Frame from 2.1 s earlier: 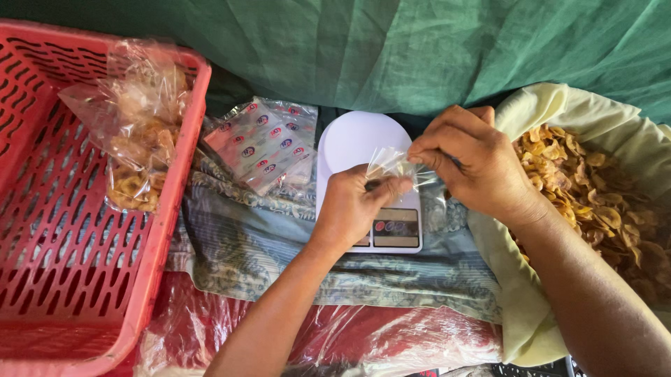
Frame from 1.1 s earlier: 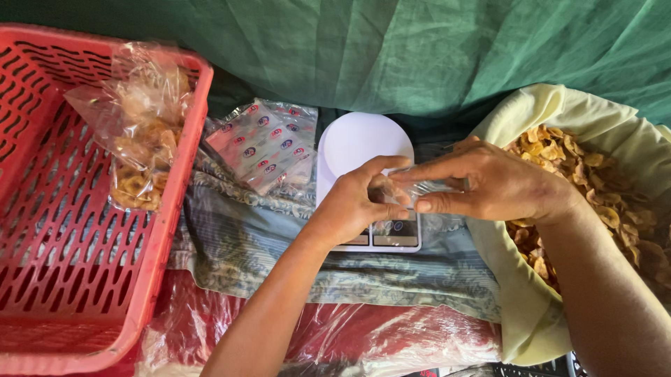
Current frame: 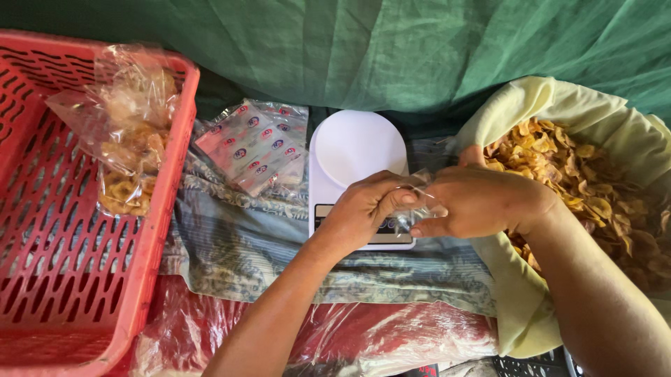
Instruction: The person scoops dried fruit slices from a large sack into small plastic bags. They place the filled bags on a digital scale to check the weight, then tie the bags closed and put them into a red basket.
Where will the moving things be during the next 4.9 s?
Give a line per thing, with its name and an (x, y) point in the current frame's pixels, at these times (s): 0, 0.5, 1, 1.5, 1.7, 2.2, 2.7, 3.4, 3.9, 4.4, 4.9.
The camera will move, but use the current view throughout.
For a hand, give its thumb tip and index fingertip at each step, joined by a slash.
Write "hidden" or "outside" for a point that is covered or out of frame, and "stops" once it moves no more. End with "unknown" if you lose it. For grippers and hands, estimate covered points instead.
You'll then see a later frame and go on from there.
small clear plastic bag: (411, 204) (421, 190) (457, 206) (485, 191) (474, 203) (472, 193) (472, 196) (465, 203) (482, 215) (485, 217) (467, 219)
yellow dried fruit slice: hidden hidden hidden hidden hidden hidden hidden (492, 198) (508, 176) (489, 183) (465, 197)
left hand: (410, 193)/(416, 187) (415, 217)/(416, 168) (440, 251)/(440, 196) (478, 230)/(472, 217) (470, 244)/(466, 227) (464, 229)/(464, 211) (460, 233)/(463, 210) (462, 230)/(458, 189) (454, 210)/(451, 201) (460, 214)/(456, 205) (454, 206)/(456, 196)
right hand: (412, 237)/(416, 214) (443, 235)/(407, 202) (501, 230)/(472, 217) (579, 133)/(571, 117) (517, 191)/(517, 165) (516, 189)/(518, 179) (515, 172)/(515, 164) (507, 200)/(502, 189) (528, 173)/(527, 160) (505, 188)/(511, 175) (491, 200)/(478, 186)

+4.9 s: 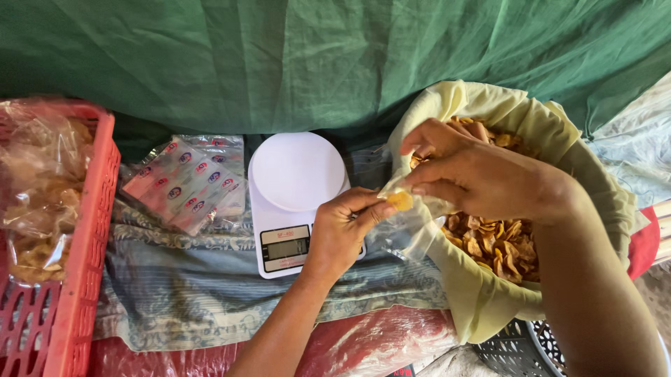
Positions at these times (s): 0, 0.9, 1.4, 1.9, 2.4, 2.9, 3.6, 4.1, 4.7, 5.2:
small clear plastic bag: (404, 221) (415, 193) (409, 185) (404, 194) (413, 195) (412, 194) (412, 200) (422, 189) (422, 188) (421, 194)
yellow dried fruit slice: (398, 200) hidden hidden hidden (400, 218) (399, 219) (400, 221) hidden hidden hidden
yellow dried fruit slice: hidden hidden hidden hidden hidden hidden (434, 191) (423, 204) hidden hidden
left hand: (392, 210)/(393, 199) (395, 222)/(396, 200) (395, 221)/(394, 195) (398, 226)/(396, 203) (402, 226)/(401, 210) (403, 228)/(403, 215) (403, 229)/(403, 216) (399, 218)/(403, 200) (413, 226)/(416, 213) (408, 228)/(412, 212)
right hand: (419, 201)/(406, 189) (456, 156)/(453, 143) (441, 161)/(433, 153) (429, 179)/(419, 173) (454, 180)/(438, 167) (452, 177)/(448, 170) (448, 183)/(436, 177) (462, 211)/(455, 199) (478, 189)/(479, 178) (510, 147)/(502, 139)

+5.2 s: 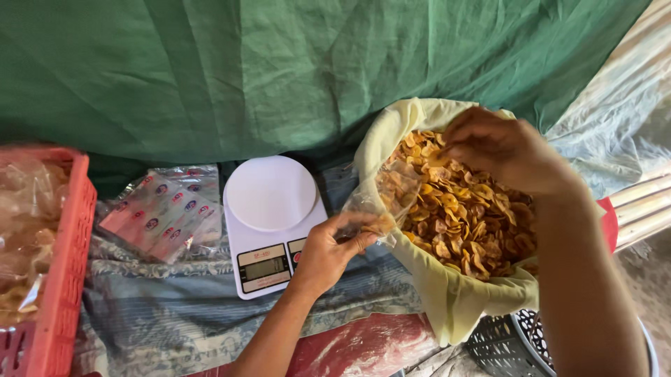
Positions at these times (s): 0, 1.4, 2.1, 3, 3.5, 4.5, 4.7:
small clear plastic bag: (384, 203) (388, 203) (395, 200) (379, 216) (379, 221) (387, 207) (387, 208)
left hand: (375, 237)/(378, 221) (372, 238)/(373, 219) (375, 236)/(376, 216) (382, 248)/(377, 214) (380, 252)/(379, 218) (378, 246)/(376, 220) (379, 246)/(377, 220)
right hand: (451, 152)/(445, 145) (434, 179)/(419, 170) (452, 177)/(429, 170) (402, 203)/(365, 202) (381, 202)/(363, 194) (450, 194)/(445, 185) (443, 194)/(444, 184)

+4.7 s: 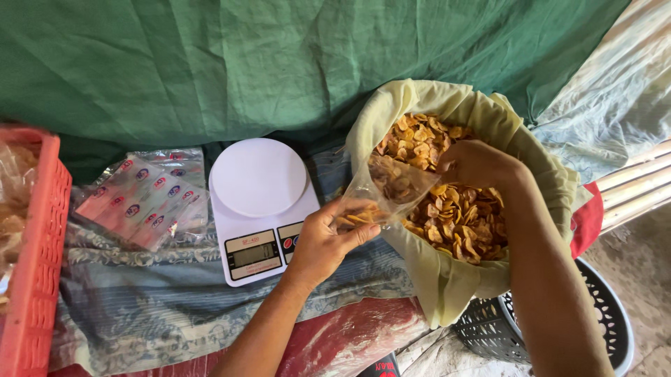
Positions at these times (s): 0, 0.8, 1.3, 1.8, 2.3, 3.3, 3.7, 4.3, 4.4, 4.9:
small clear plastic bag: (386, 194) (385, 198) (387, 201) (393, 208) (381, 198) (381, 198) (378, 198) (372, 192) stops
pinch of dried fruit slices: hidden (406, 204) (395, 209) (397, 215) (385, 210) (385, 210) (382, 207) (378, 201) stops
right hand: (440, 181)/(441, 171) (402, 197)/(394, 193) (416, 188)/(396, 177) (418, 196)/(399, 175) (428, 168)/(411, 147) (451, 258)/(434, 188) (419, 179)/(428, 158) (416, 193)/(414, 183) (421, 188)/(420, 179) (426, 203)/(425, 192)

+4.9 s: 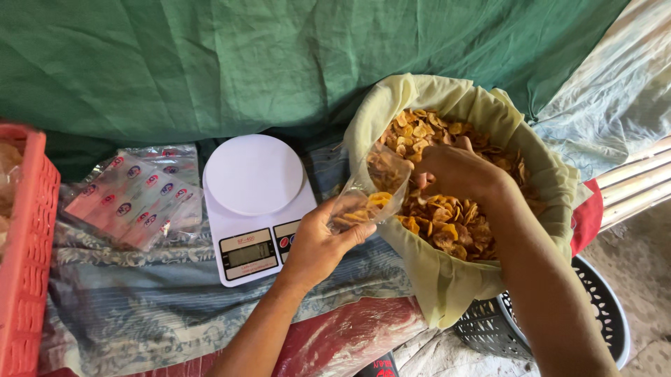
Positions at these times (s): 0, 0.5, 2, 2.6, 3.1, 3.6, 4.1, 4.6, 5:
small clear plastic bag: (374, 191) (376, 192) (370, 202) (371, 195) (369, 194) (374, 196) (379, 203) (379, 193) (371, 189)
pinch of dried fruit slices: hidden hidden hidden hidden hidden (435, 147) (379, 209) (383, 204) (377, 200)
left hand: (373, 227)/(366, 203) (375, 229)/(369, 202) (381, 236)/(375, 204) (377, 231)/(372, 215) (375, 229)/(370, 210) (379, 235)/(372, 207) (384, 236)/(369, 203) (376, 230)/(373, 206) (375, 228)/(369, 200)
right hand: (427, 201)/(426, 190) (424, 192)/(424, 184) (389, 197)/(367, 177) (435, 191)/(435, 174) (429, 184)/(431, 174) (446, 147)/(440, 137) (402, 203)/(390, 189) (421, 187)/(412, 158) (428, 184)/(426, 176)

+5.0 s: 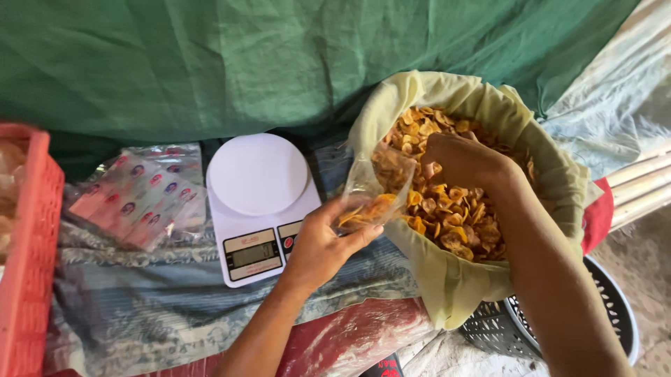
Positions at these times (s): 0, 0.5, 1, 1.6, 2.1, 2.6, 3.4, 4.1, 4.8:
small clear plastic bag: (375, 192) (383, 195) (385, 196) (372, 192) (371, 191) (368, 193) (380, 195) (375, 209) (382, 201)
pinch of dried fruit slices: hidden hidden hidden hidden hidden hidden (445, 154) (381, 208) (380, 211)
left hand: (380, 231)/(373, 202) (382, 236)/(377, 204) (381, 235)/(377, 203) (369, 220)/(365, 204) (368, 218)/(364, 201) (368, 220)/(362, 203) (373, 229)/(367, 202) (379, 231)/(373, 206) (379, 232)/(375, 202)
right hand: (433, 186)/(431, 177) (454, 151)/(445, 139) (427, 205)/(409, 183) (419, 190)/(413, 173) (414, 202)/(401, 187) (419, 178)/(408, 165) (456, 152)/(445, 142) (402, 253)/(361, 200) (433, 185)/(426, 154)

